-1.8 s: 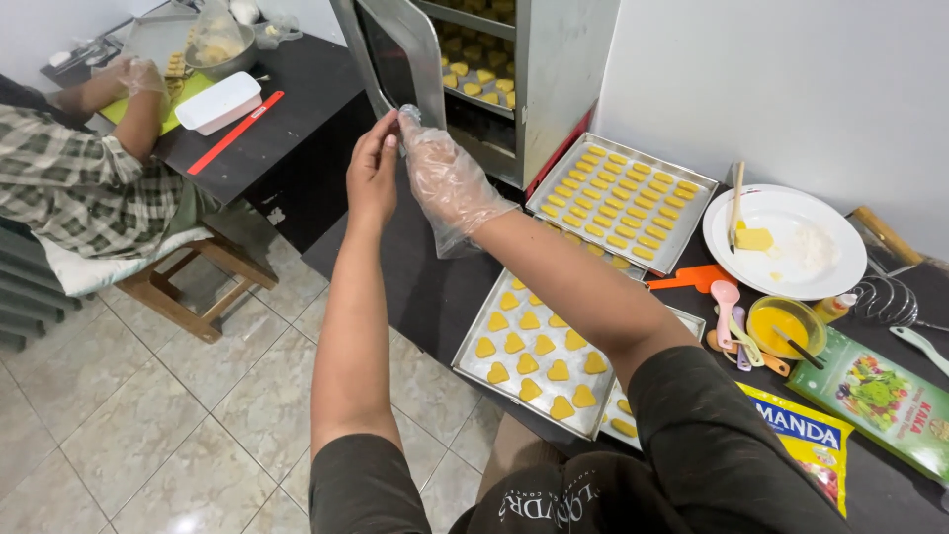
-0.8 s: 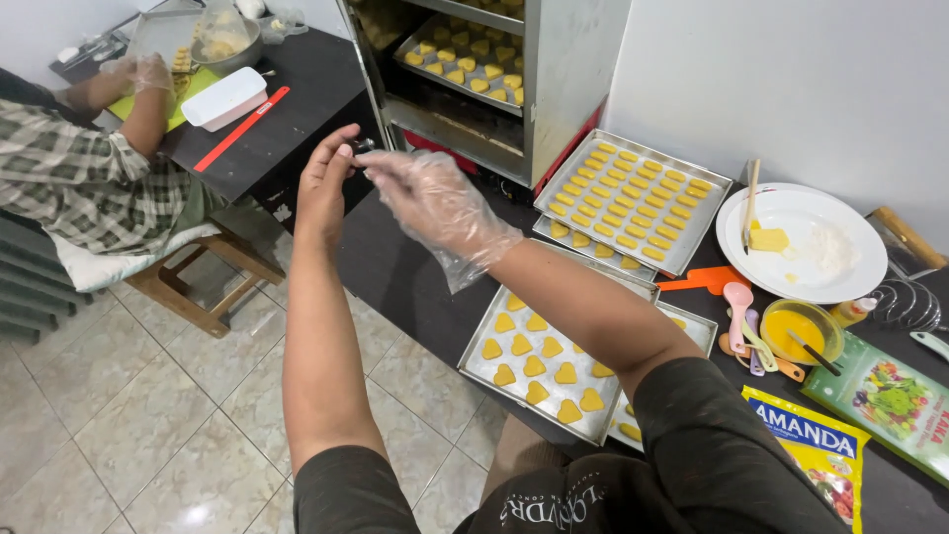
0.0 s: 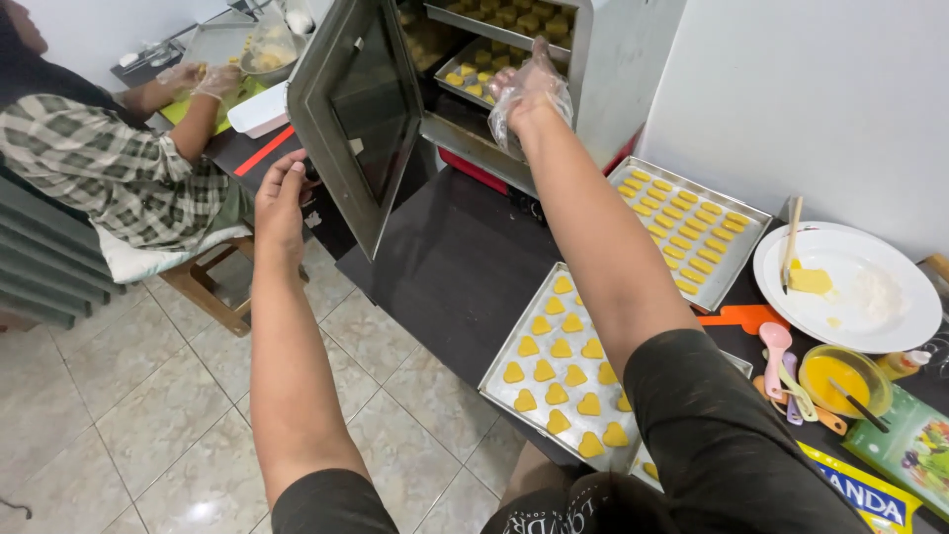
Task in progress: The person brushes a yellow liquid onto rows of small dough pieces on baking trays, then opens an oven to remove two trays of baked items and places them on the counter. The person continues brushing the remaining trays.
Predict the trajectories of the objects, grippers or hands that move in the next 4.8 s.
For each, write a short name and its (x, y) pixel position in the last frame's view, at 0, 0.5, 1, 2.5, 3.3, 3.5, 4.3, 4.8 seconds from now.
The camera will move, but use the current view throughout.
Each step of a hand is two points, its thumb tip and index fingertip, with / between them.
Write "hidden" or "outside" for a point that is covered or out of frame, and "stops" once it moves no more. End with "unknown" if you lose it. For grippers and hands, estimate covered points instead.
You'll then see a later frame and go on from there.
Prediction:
metal oven door with glass window: (360, 111) (345, 108) (345, 106) (341, 104) (339, 105) (336, 104) (305, 102) (296, 106)
metal tray of heart-shaped cookies: (507, 18) (512, 18) (516, 14) (517, 13) (511, 23) (505, 27) (484, 47) (451, 115)
left hand: (296, 165)/(304, 154) (279, 159)/(284, 153) (277, 156)/(283, 148) (276, 146)/(283, 145) (274, 147)/(280, 149) (272, 148)/(278, 154) (234, 138)/(241, 133) (227, 143)/(236, 132)
right hand: (543, 39)/(525, 67) (534, 61)/(539, 77) (548, 44)/(530, 51) (540, 35)/(531, 41) (534, 55)/(536, 67) (531, 56)/(521, 60) (496, 99)/(491, 101) (471, 176)/(469, 174)

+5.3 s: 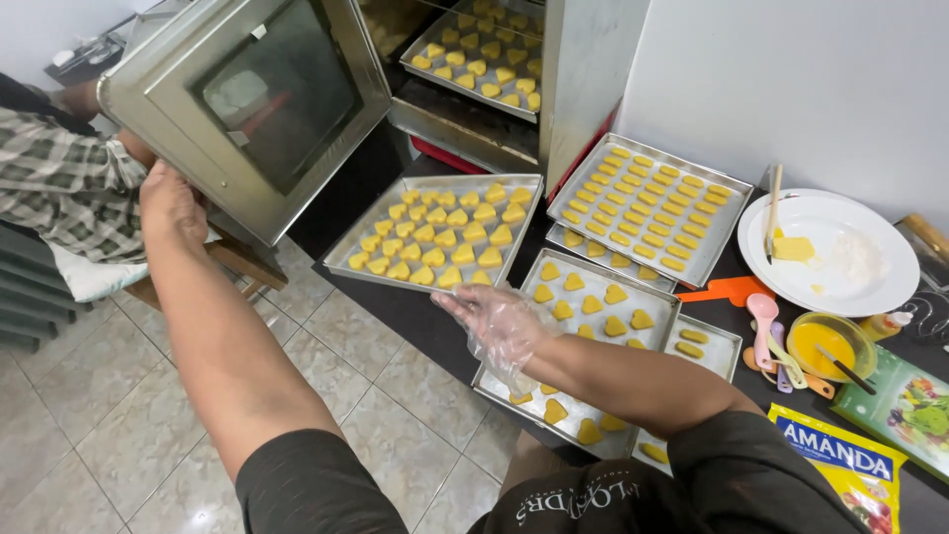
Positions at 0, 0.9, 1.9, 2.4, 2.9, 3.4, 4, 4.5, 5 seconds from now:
metal tray of heart-shaped cookies: (439, 233) (428, 250) (409, 258) stops
metal tray of heart-shaped cookies: (482, 56) (482, 56) (482, 56) (474, 49) (454, 73) (443, 106) (424, 190) (427, 264) (422, 254)
left hand: (183, 147)/(189, 137) (190, 146)/(195, 139) (192, 149)/(201, 142) (204, 146)/(205, 149) (202, 143)/(205, 145) (197, 144)/(201, 145) (202, 152)/(205, 151) (204, 155)/(209, 154) (210, 158)/(218, 162)
right hand: (459, 290)/(456, 289) (428, 302)/(424, 304) (502, 107)/(496, 121) (507, 101)/(494, 109) (499, 119)/(495, 134) (474, 151)/(484, 173) (489, 234)/(481, 234) (524, 260)/(520, 267) (501, 238)/(500, 243)

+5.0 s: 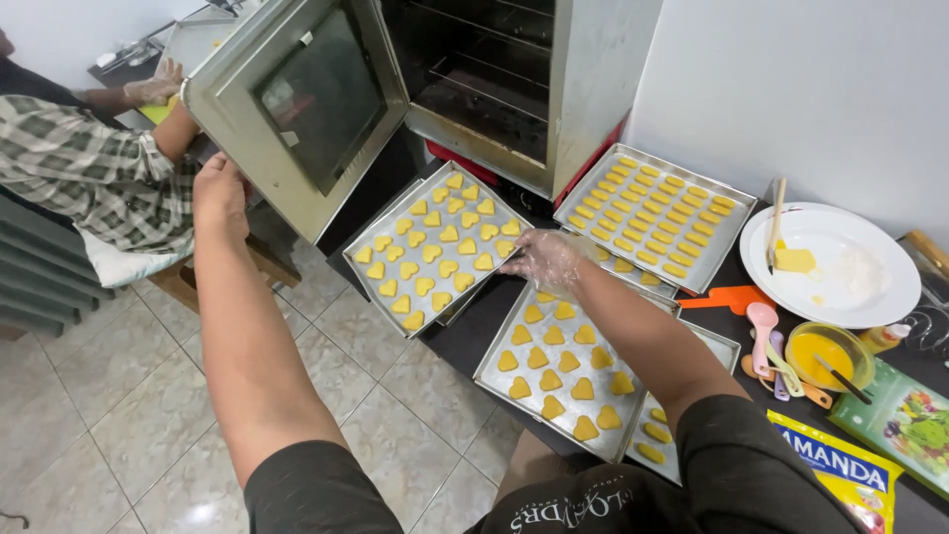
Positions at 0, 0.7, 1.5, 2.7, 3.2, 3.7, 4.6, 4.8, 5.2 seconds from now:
metal oven door with glass window: (304, 98) (307, 104) (316, 107) (477, 81) (484, 77) (485, 87) (495, 104) stops
metal tray of heart-shaped cookies: (437, 245) (434, 241) (432, 247) (504, 255) stops
left hand: (242, 148)/(249, 153) (252, 148)/(257, 151) (271, 148)/(273, 153) (518, 82)/(505, 83) (554, 88)/(535, 81) (566, 112)/(561, 98) (579, 220)/(567, 186) (511, 329)/(490, 308) (482, 374)/(476, 364)
right hand: (514, 238)/(512, 243) (508, 224)/(505, 224) (502, 254)/(521, 243) (831, 357)/(817, 337) (915, 413)/(908, 389) (924, 423)/(914, 403) (814, 436)/(798, 414) (803, 439)/(785, 415) (763, 438)/(748, 417)

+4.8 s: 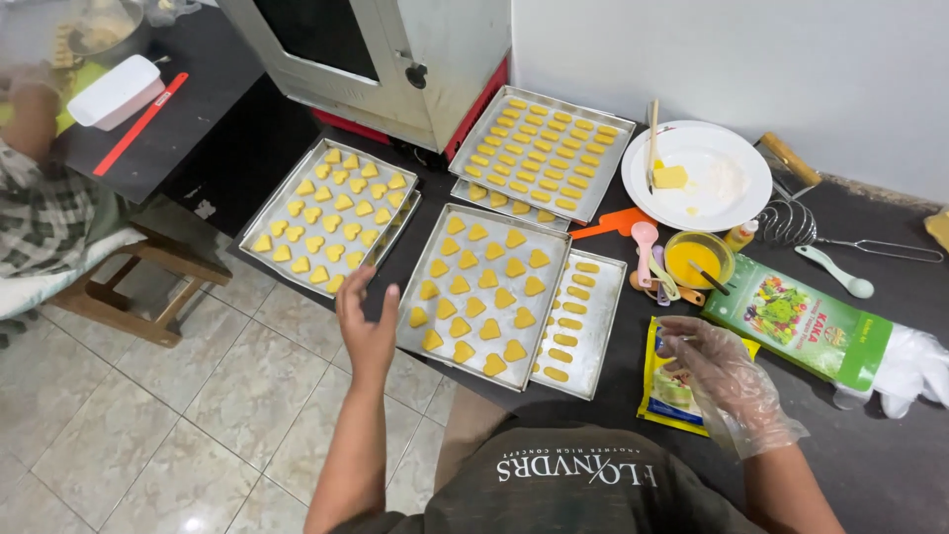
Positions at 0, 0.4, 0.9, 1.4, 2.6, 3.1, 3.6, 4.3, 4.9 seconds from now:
metal tray of heart-shaped dough pieces: (482, 294) (481, 294) (481, 295) (471, 296) (332, 208) (327, 210) (325, 213) stops
metal tray of oblong dough pieces: (574, 322) (574, 322) (574, 322) (574, 322) (574, 322) (574, 322) (574, 322) (574, 322) (522, 303)
left hand: (399, 290)/(377, 273) (393, 338)/(390, 330) (404, 343)/(411, 346) (403, 363)/(402, 360) (357, 271)/(354, 274) (351, 272)/(347, 271) (346, 275)/(346, 274) (349, 279)/(346, 289) (422, 294)/(421, 294)
right hand: (667, 343)/(656, 324) (636, 348)/(627, 332) (628, 354)/(617, 340) (630, 354)/(620, 339) (646, 352)/(636, 340) (653, 355)/(641, 343) (656, 358)/(644, 348) (653, 360)/(640, 350) (605, 367)/(604, 343)

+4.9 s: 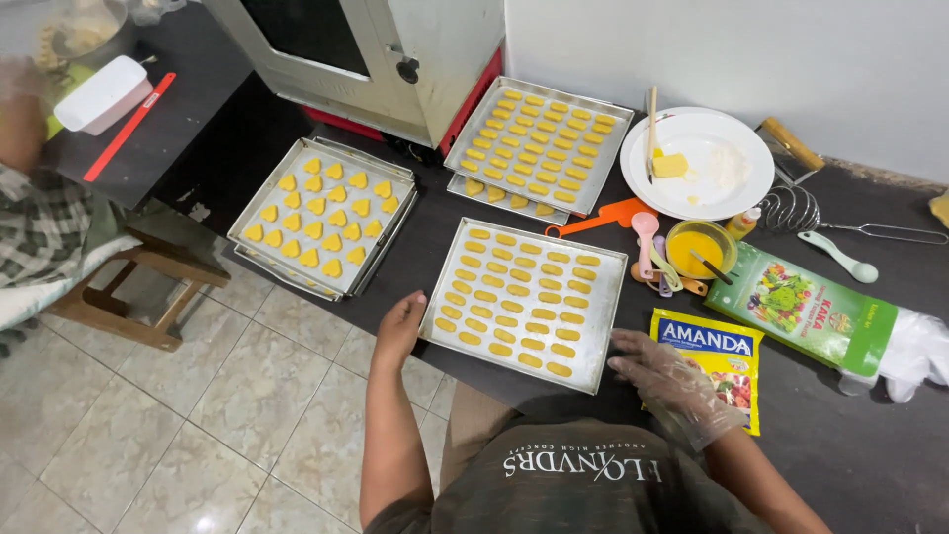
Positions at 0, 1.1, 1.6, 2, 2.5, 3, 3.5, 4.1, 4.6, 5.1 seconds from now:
metal tray of oblong dough pieces: (523, 303) (553, 343) (769, 473) (851, 484) (801, 425) (716, 403) (700, 375) (652, 383) (665, 388) (747, 424)
small black-handled brush: (712, 267) (712, 267) (712, 267) (712, 267) (705, 275) (698, 265) (688, 270) (703, 261) (714, 260) (714, 261)
left hand: (422, 294)/(420, 293) (436, 324)/(452, 313) (411, 338)/(453, 321) (428, 307)/(465, 286) (440, 301)/(456, 278) (443, 302)/(459, 282) (442, 300)/(459, 284) (445, 303)/(459, 286) stops
right hand: (609, 362)/(607, 337) (615, 352)/(612, 322) (697, 310)/(691, 288) (732, 299)/(734, 268) (710, 294)/(704, 271) (704, 286)/(701, 268) (708, 282)/(693, 275) (704, 267)/(704, 256) (728, 251)/(727, 250) (723, 254)/(721, 252)

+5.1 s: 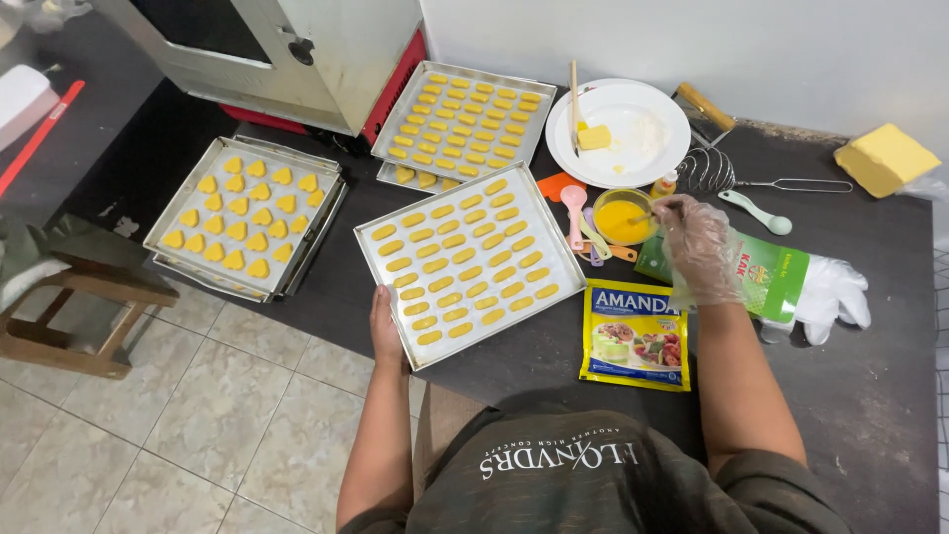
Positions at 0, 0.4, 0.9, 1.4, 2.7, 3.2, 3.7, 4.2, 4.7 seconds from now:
small black-handled brush: (642, 218) (653, 202) (643, 198) (636, 192) (642, 203) (635, 196) (638, 203) (643, 195) (643, 174)
left hand: (386, 283)/(400, 269) (382, 282)/(395, 266) (384, 283)/(389, 263) (383, 286)/(385, 265) (385, 286)/(387, 265) (384, 287)/(387, 267) (385, 287)/(385, 266) (388, 289)/(386, 267) (403, 305)/(400, 283)
right hand: (651, 211)/(649, 210) (670, 197)/(667, 198) (659, 203)/(660, 197) (653, 202)/(651, 194) (658, 203)/(656, 203) (657, 206)/(658, 201) (657, 209)/(646, 205) (664, 201)/(657, 198) (689, 176)/(680, 171)

